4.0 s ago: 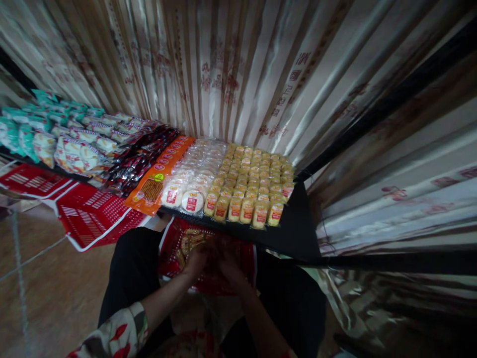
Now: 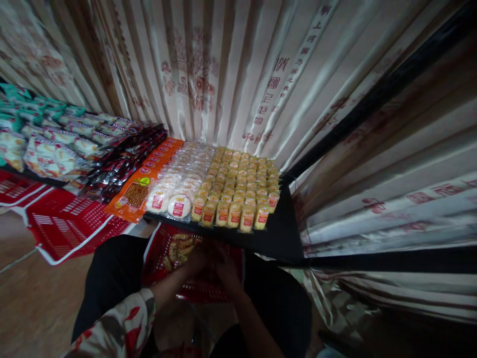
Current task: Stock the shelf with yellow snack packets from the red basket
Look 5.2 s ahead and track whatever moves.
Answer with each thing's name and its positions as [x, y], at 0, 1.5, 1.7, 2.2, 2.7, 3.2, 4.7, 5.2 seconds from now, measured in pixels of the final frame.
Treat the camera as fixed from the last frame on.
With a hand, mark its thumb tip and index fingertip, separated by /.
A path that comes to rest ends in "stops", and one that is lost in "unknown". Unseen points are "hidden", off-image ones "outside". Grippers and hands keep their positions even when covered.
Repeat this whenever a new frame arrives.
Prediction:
yellow snack packet: hidden [283, 240] [294, 238] [295, 226] [274, 209] stops
right hand: [216, 256]/[212, 247] [299, 253]/[294, 241] [315, 249]/[304, 238] [309, 232]/[305, 226] [279, 210]/[279, 205] [276, 212]/[276, 207] unknown

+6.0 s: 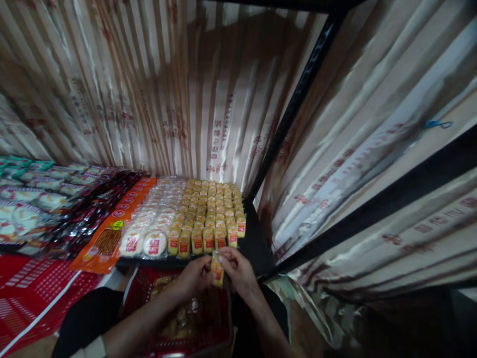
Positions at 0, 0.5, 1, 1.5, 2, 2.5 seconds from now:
yellow snack packet: [217, 268] [246, 212] [254, 184] [249, 188] [245, 192] [245, 191]
left hand: [215, 274]/[218, 270] [246, 218]/[247, 217] [254, 188]/[254, 185] [247, 188]/[247, 187] [242, 187]/[245, 187] [241, 187]/[244, 185]
right hand: [219, 257]/[218, 253] [248, 219]/[247, 212] [257, 189]/[258, 185] [252, 194]/[252, 188] [248, 199]/[248, 194] [248, 200]/[244, 198]

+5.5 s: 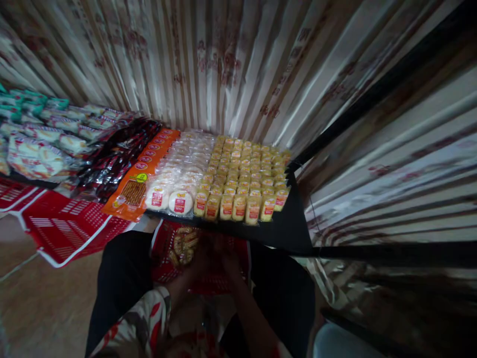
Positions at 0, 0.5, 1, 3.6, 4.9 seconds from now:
yellow snack packet: hidden [237, 254] [299, 202] [289, 161] [289, 161]

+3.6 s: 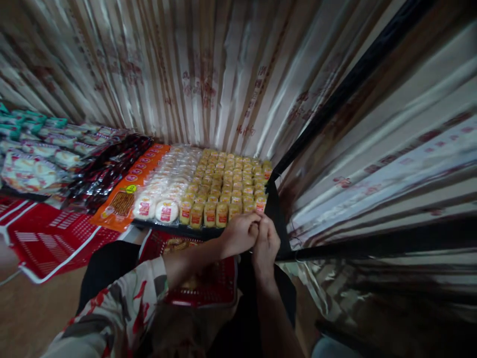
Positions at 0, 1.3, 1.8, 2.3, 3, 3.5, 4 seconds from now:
yellow snack packet: hidden hidden hidden [209, 276] [233, 258] [284, 198] [283, 175]

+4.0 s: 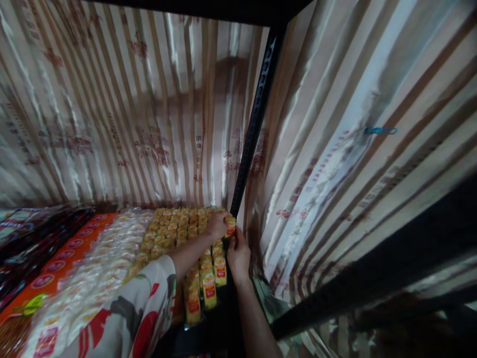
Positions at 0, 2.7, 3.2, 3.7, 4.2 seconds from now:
yellow snack packet: [230, 225] [221, 228] stops

